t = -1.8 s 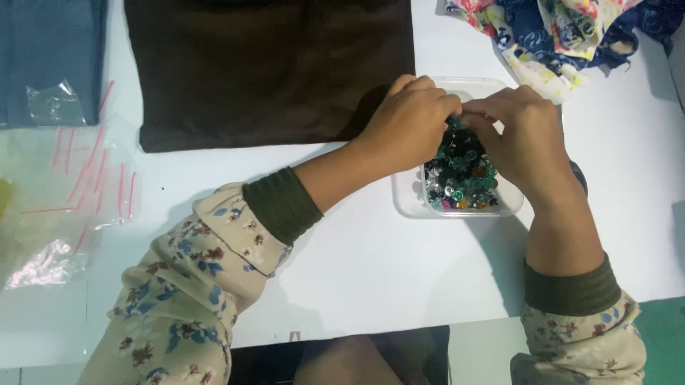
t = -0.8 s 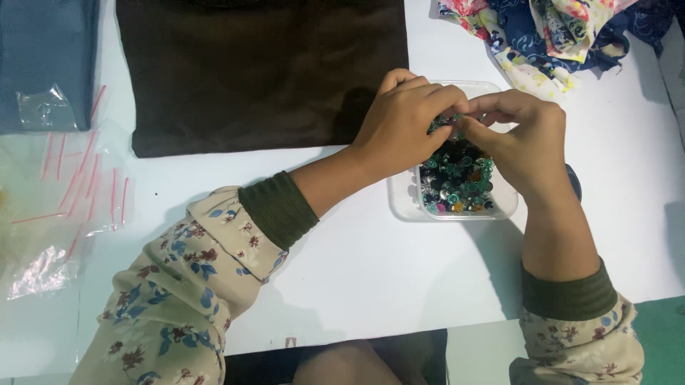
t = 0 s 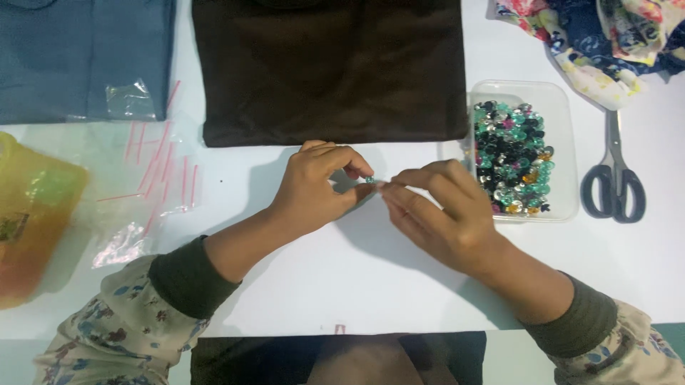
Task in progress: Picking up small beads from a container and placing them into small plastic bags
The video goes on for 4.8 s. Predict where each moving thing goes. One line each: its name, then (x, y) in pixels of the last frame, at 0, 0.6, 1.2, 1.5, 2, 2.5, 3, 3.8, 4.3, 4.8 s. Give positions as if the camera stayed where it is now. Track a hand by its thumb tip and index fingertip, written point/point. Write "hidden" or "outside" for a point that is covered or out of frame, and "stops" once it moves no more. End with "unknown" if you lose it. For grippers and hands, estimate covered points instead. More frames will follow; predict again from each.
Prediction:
teal bead: (369, 180) (348, 163) stops
teal bead: (381, 185) (355, 164) stops
left hand: (374, 184)/(367, 176) (349, 177)/(339, 162) (351, 176)/(351, 147) (368, 166)/(379, 135) (474, 109)/(485, 123) (474, 121)/(484, 130) (484, 120)/(497, 110) (484, 115)/(501, 114) (488, 122)/(495, 116) (485, 138)/(490, 128)
right hand: (389, 190)/(387, 186) (358, 164)/(356, 162) (361, 163)/(353, 155) (377, 157)/(364, 153) (512, 111)/(506, 108) (522, 125)/(494, 123) (504, 127)/(492, 121) (536, 105)/(517, 92) (502, 138)/(494, 127) (494, 135)/(496, 134)

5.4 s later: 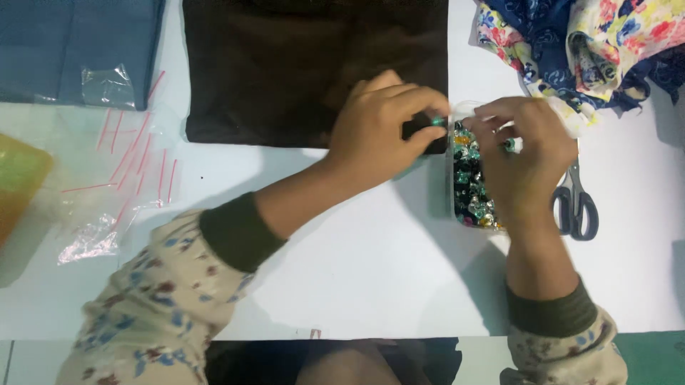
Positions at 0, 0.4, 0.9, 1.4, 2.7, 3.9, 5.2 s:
teal bead: (437, 122) (332, 181) (331, 174) stops
teal bead: hidden hidden hidden hidden hidden (470, 140) (329, 189)
teal bead: hidden hidden hidden hidden hidden (482, 135) (337, 189)
left hand: (439, 133)/(443, 115) (326, 188)/(323, 180) (329, 184)/(325, 162) (328, 180)/(327, 160) (456, 139)/(456, 150) (483, 138)/(489, 132) (329, 202)/(324, 185)
right hand: (472, 112)/(478, 114) (346, 177)/(339, 179) (343, 181)/(341, 160) (341, 175)/(339, 151) (481, 157)/(490, 159) (494, 146)/(487, 137) (342, 189)/(340, 185)

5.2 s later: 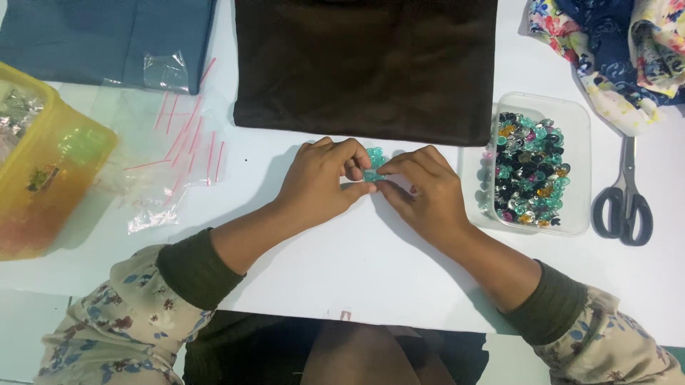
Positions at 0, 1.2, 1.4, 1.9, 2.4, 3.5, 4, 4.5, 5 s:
left hand: (368, 189)/(365, 172) (462, 161)/(472, 158) (510, 138)/(522, 139) (506, 125)/(516, 139) (513, 113)/(519, 125) (360, 189)/(361, 173) (358, 186)/(357, 176) (200, 170)/(190, 156) (160, 153)/(150, 116)
right hand: (383, 176)/(382, 172) (544, 101)/(538, 100) (558, 116)/(552, 108) (555, 133)/(539, 132) (550, 124)/(544, 111) (381, 186)/(378, 172) (374, 184)/(378, 174) (261, 217)/(250, 217) (192, 140)/(162, 126)

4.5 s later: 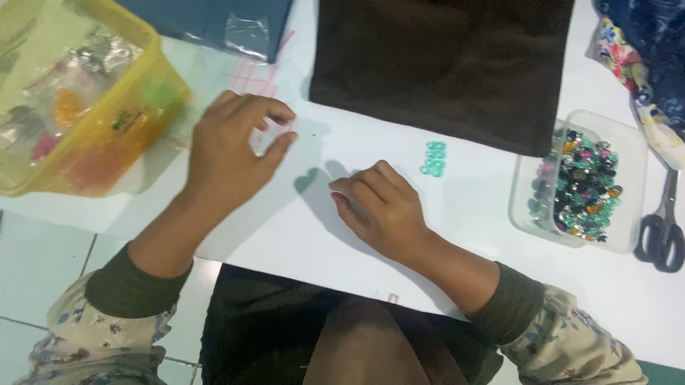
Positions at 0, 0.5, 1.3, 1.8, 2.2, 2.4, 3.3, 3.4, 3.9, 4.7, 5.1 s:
small clear zip bag: hidden (256, 123) (232, 120) (286, 93) (406, 115) (408, 130) (387, 148) (383, 147) (380, 157) (383, 153) (384, 137)
left hand: (287, 136)/(289, 121) (236, 115)/(233, 77) (209, 126)/(209, 102) (308, 85)/(307, 53) (411, 117)/(410, 112) (408, 121)/(407, 122) (389, 140)/(375, 145) (392, 143)/(379, 140) (406, 163)/(409, 124) (407, 168)/(413, 126) (406, 154)/(408, 116)
right hand: (339, 190)/(333, 189) (277, 107)/(255, 88) (265, 119)/(253, 103) (317, 88)/(313, 84) (425, 112)/(423, 112) (419, 123)/(416, 119) (392, 153)/(394, 138) (395, 152)/(394, 137) (403, 144)/(396, 145) (404, 146)/(402, 150) (442, 120)/(439, 107)

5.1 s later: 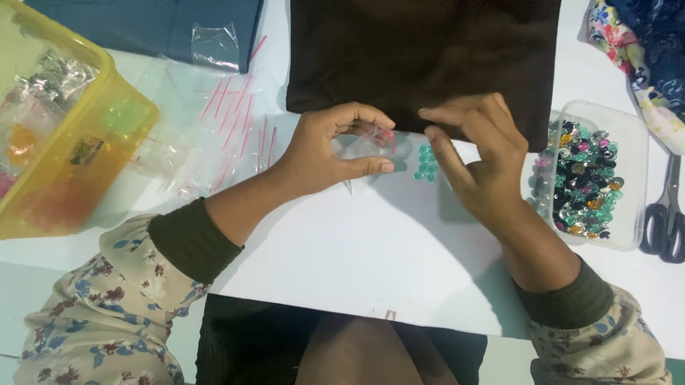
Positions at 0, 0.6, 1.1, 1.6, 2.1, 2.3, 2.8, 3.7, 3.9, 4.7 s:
small clear zip bag: (366, 153) (372, 153) (372, 155) (374, 157) (377, 161) stops
teal bead: (424, 150) (424, 150) (423, 149) (426, 128) (430, 148) (428, 144) (420, 134) hidden hidden hidden
left hand: (393, 168)/(391, 127) (395, 166)/(394, 135) (396, 165)/(393, 134) (397, 168)/(394, 131) (399, 176)/(398, 138) (399, 176)/(396, 137) (398, 176)/(396, 136) (398, 172)/(395, 133) (399, 172)/(396, 133) (402, 178)/(399, 136)
right hand: (428, 129)/(424, 116) (437, 142)/(420, 140) (422, 148)/(417, 143) (419, 130)/(422, 112) (435, 130)/(435, 120) (435, 146)/(435, 133) (420, 135)/(422, 118) (416, 166)/(413, 153) (414, 164)/(413, 148) (450, 151)/(437, 136)

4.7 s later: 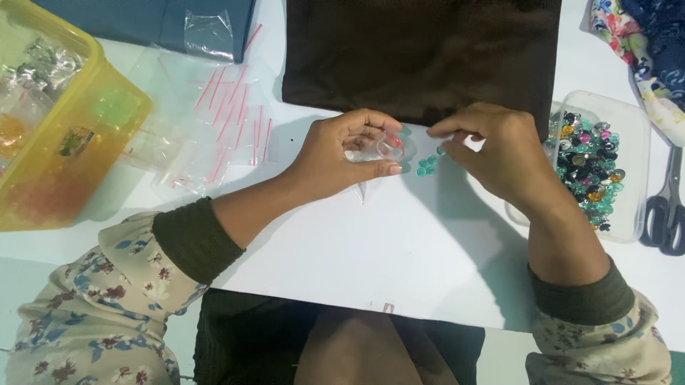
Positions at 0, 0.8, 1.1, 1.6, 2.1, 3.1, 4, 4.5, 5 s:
teal bead: (441, 150) (399, 146) hidden hidden hidden hidden hidden hidden hidden
teal bead: (431, 159) (431, 159) (431, 159) (435, 161) (400, 148) hidden hidden hidden hidden
teal bead: (423, 164) (423, 164) (423, 164) (423, 164) (424, 156) (427, 140) hidden hidden hidden
teal bead: (421, 171) (421, 171) (421, 171) (421, 171) (421, 171) (421, 171) (420, 172) (406, 147) hidden
right hand: (449, 143)/(436, 128) (405, 155)/(407, 131) (439, 156)/(428, 143) (435, 169)/(423, 151) (409, 154)/(413, 127) (429, 150)/(423, 131) (423, 180)/(416, 167) (402, 157)/(410, 135) (431, 187)/(428, 170)

